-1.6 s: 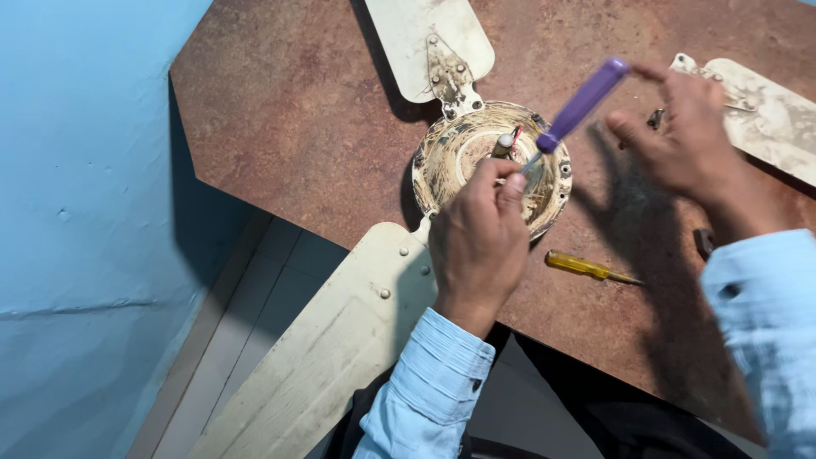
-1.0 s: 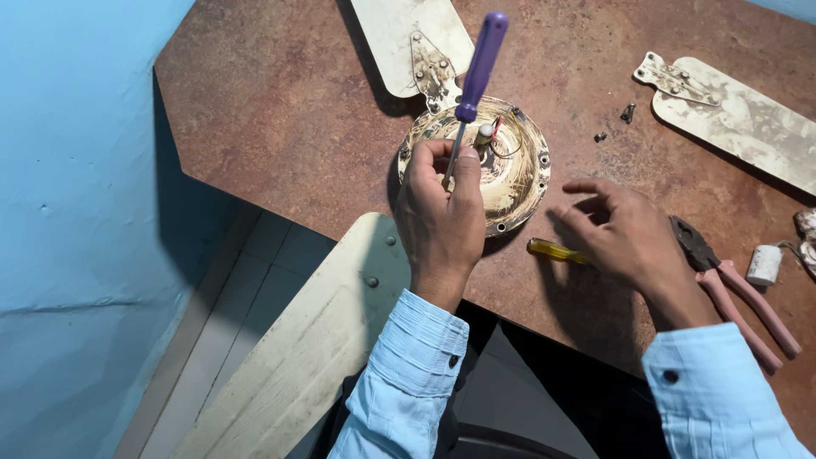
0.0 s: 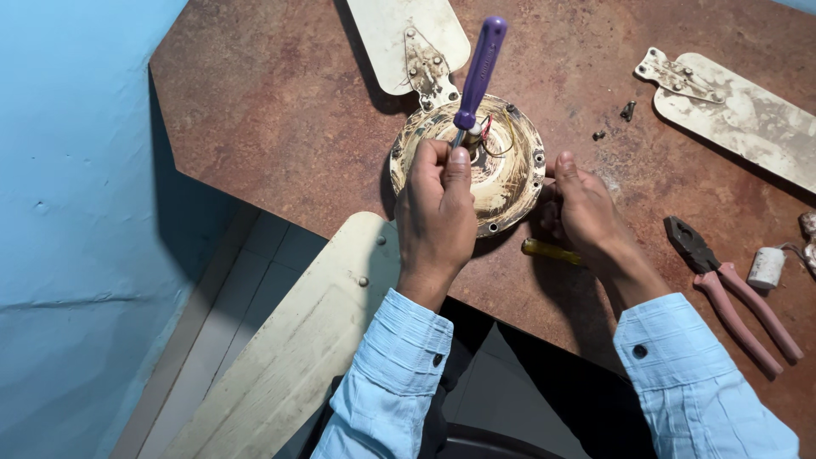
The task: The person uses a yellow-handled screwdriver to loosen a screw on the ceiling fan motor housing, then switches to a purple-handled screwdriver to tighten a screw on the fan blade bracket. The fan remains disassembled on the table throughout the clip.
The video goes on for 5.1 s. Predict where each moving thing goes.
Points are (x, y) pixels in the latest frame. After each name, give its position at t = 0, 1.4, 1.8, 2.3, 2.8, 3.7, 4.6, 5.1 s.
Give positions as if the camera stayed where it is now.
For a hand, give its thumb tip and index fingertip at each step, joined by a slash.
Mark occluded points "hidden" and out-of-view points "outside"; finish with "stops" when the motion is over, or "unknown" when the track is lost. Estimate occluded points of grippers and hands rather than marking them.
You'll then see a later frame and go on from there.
purple-handled screwdriver: (472, 97) (453, 94) (450, 97) (452, 93) (457, 95) stops
yellow-handled screwdriver: (558, 254) (583, 195) (624, 68) (560, 56) (558, 55) (538, 63) (550, 65) (549, 65)
left hand: (460, 143)/(463, 166) (459, 144)/(467, 162) (456, 143)/(471, 154) (461, 138)/(473, 155) (465, 138)/(476, 161) (464, 137)/(476, 160) (464, 141)/(478, 152) (465, 140)/(479, 154)
right hand: (566, 154)/(529, 172) (588, 217)/(589, 196) (650, 59)/(671, 27) (577, 49)/(619, 16) (571, 45)/(615, 17) (563, 34)/(595, 34) (565, 41)/(604, 40) (573, 41)/(601, 40)

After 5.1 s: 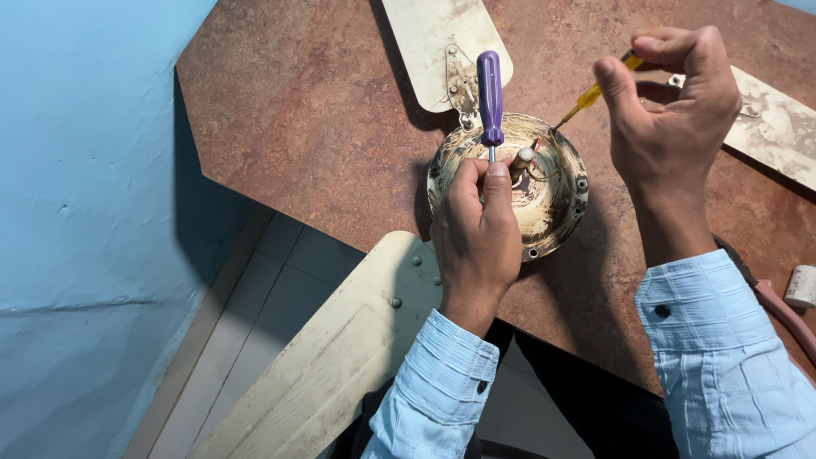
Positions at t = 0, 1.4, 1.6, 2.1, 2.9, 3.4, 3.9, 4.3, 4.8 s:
right hand: (610, 62)/(640, 63) (624, 65)/(643, 63) (620, 61)/(636, 64) (630, 67)/(646, 64) (618, 69)/(643, 68) (619, 70)/(635, 66) (621, 63)/(643, 67) (631, 71)/(638, 72) (624, 75)/(644, 75)

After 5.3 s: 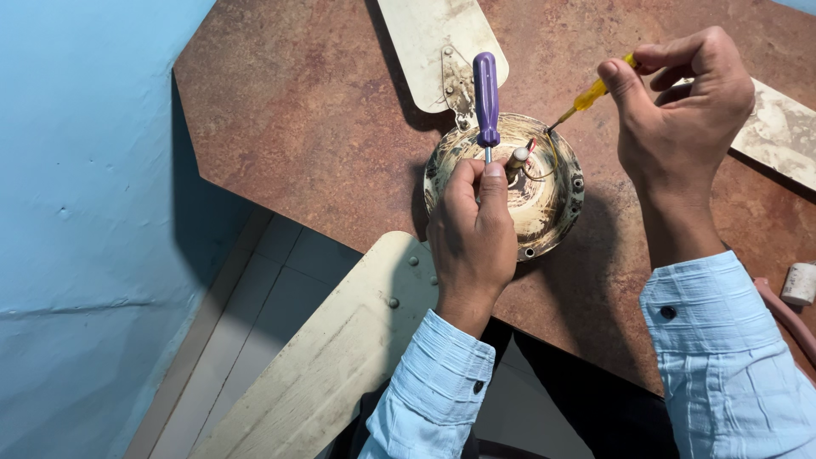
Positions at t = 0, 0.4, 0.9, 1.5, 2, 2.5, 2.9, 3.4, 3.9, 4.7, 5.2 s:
right hand: (618, 67)/(644, 73) (619, 67)/(651, 71) (629, 62)/(644, 61) (633, 69)/(643, 68) (622, 68)/(642, 57) (623, 67)/(647, 45) (633, 52)/(622, 49) (618, 64)/(654, 53) (610, 66)/(651, 55) (611, 70)/(641, 61) (620, 65)/(649, 60)

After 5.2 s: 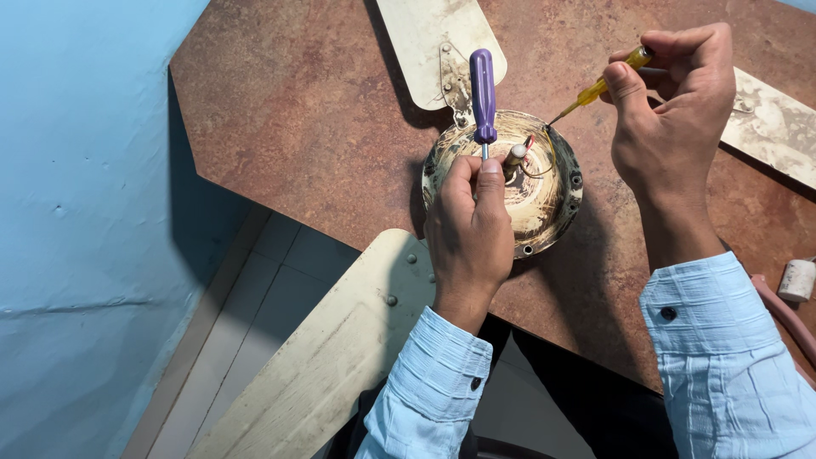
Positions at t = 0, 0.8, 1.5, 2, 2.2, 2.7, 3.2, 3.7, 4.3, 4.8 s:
yellow-handled screwdriver: (598, 88) (599, 87) (624, 94) (615, 86) (610, 86) (607, 88) (606, 85) (606, 86) (601, 86) (596, 81)
right hand: (621, 62)/(650, 56) (620, 62)/(646, 57) (673, 69)/(697, 71) (641, 53)/(681, 50) (637, 55)/(673, 53) (621, 56)/(668, 61) (622, 61)/(671, 64) (621, 64)/(674, 61) (613, 61)/(658, 60) (616, 61)/(631, 43)

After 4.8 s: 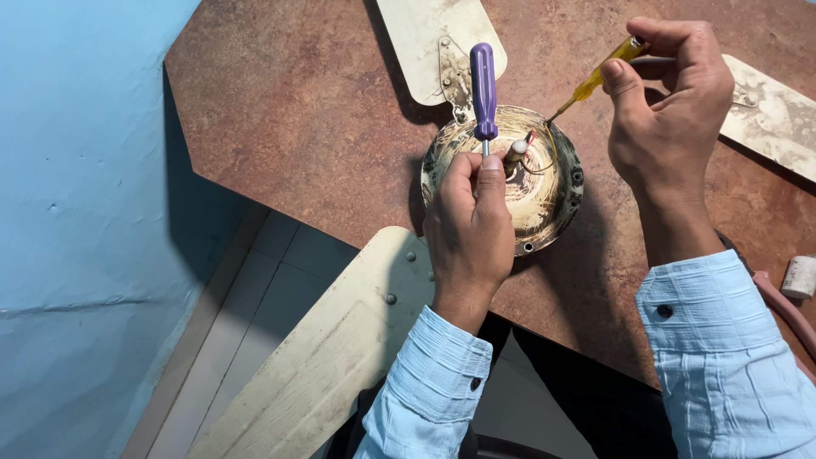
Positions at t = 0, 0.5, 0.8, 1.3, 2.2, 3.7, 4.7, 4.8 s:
right hand: (616, 59)/(631, 41) (602, 59)/(639, 58) (627, 56)/(647, 42) (615, 55)/(646, 64) (636, 59)/(641, 54) (625, 59)/(638, 61) (607, 61)/(638, 69) (617, 63)/(641, 65)

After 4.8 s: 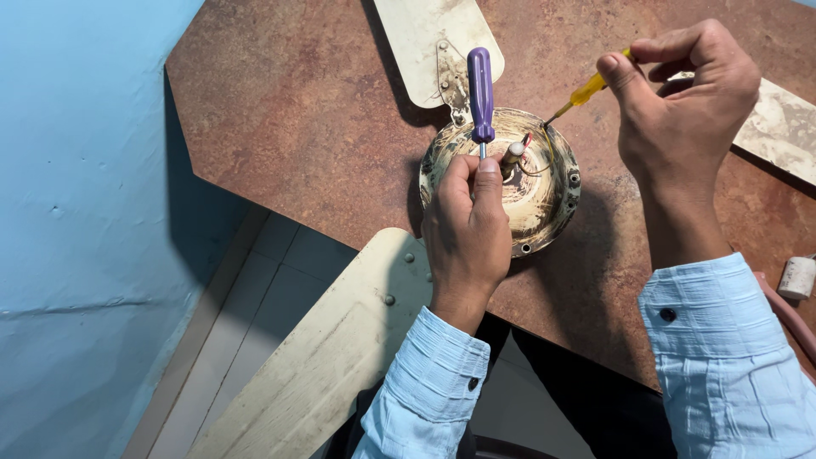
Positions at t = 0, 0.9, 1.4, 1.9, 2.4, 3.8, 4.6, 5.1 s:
right hand: (617, 63)/(640, 65) (602, 61)/(645, 63) (606, 67)/(643, 66) (622, 60)/(644, 70) (625, 62)/(640, 64) (625, 45)/(642, 55) (628, 58)/(642, 52) (636, 62)/(640, 60)

